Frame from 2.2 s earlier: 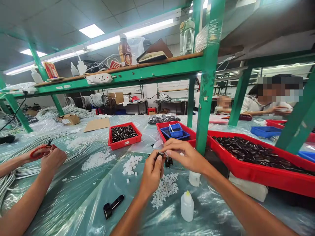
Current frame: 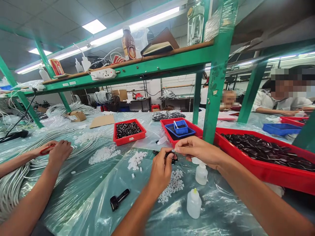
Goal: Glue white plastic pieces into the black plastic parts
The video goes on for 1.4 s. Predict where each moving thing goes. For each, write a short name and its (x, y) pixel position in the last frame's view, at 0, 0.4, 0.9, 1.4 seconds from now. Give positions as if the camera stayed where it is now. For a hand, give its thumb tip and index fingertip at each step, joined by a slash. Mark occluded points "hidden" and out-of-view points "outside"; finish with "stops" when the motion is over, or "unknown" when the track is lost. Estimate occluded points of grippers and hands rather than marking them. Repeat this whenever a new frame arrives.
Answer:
right hand: (172, 150)/(175, 155) (172, 152)/(176, 155) (169, 153)/(175, 156) (175, 146)/(175, 149)

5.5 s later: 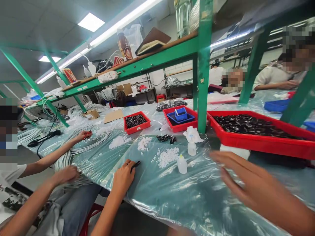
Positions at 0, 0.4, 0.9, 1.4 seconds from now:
translucent glue bottle with long nozzle: (192, 147) (192, 147) (192, 144) (200, 145)
black plastic part: (135, 165) (136, 166) (152, 157) (173, 143)
left hand: (132, 168)/(135, 164) (134, 166)/(137, 167) (155, 155)/(156, 158) (176, 143)/(178, 142)
right hand: (212, 160)/(202, 150) (196, 149)/(195, 146) (192, 150)/(191, 145) (209, 148)/(201, 139)

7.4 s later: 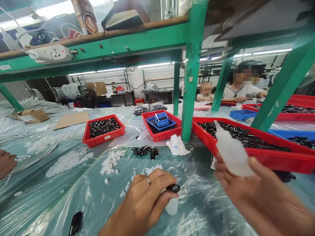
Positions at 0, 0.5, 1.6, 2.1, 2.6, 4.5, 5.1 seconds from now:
translucent glue bottle with long nozzle: (232, 153) (206, 174) hidden hidden (230, 175) hidden (174, 154)
black plastic part: (172, 188) (164, 174) (167, 175) (167, 176) (166, 174) (133, 146) (120, 153)
left hand: (170, 189)/(177, 182) (162, 175)/(169, 171) (163, 176)/(171, 170) (165, 176)/(172, 170) (164, 175)/(171, 170) (134, 148)/(135, 141) (119, 151)/(125, 142)
right hand: (244, 157)/(220, 149) (209, 179)/(206, 170) unknown

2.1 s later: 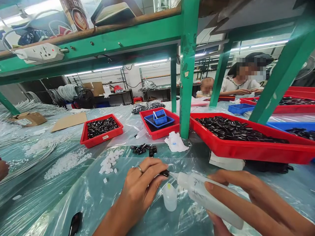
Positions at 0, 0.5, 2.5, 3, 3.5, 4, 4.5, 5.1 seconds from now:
translucent glue bottle with long nozzle: hidden (227, 170) hidden (172, 151) stops
black plastic part: (164, 173) (162, 171) (130, 145) (116, 152) (129, 153) (131, 149) stops
small white plastic piece: hidden hidden hidden hidden (130, 151) (165, 217) hidden hidden
left hand: (161, 174)/(168, 167) (161, 172)/(167, 167) (130, 147)/(132, 140) (114, 150)/(120, 141) (130, 152)/(136, 149) (131, 148)/(134, 148) (129, 148)/(132, 148) (130, 150)/(134, 150)

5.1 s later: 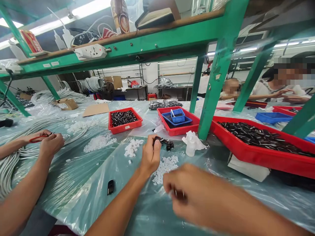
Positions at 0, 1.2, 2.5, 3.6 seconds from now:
black plastic part: (156, 140) (166, 148) (168, 152) (170, 148)
small white plastic piece: hidden (168, 142) (170, 150) hidden
left hand: (158, 140)/(160, 141) (170, 148)/(174, 147) (173, 152)/(172, 152) (173, 147)/(173, 151)
right hand: (177, 194)/(170, 196) (173, 146)/(169, 150) (178, 145)/(177, 147) (173, 143)/(173, 145)

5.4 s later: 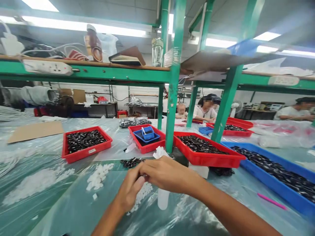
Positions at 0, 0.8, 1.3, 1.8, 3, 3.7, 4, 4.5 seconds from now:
translucent glue bottle with long nozzle: hidden (160, 164) (160, 164) (160, 164) (160, 164) (165, 164) (172, 168) (171, 176)
black plastic part: hidden hidden hidden hidden hidden (139, 164) (139, 164) (146, 170)
left hand: (142, 175)/(146, 181) (140, 166)/(138, 170) (130, 163)/(133, 166) (125, 159)/(126, 167) (125, 162)/(128, 164) (139, 160)/(137, 163) (144, 164)/(142, 161) (152, 170)/(152, 168)

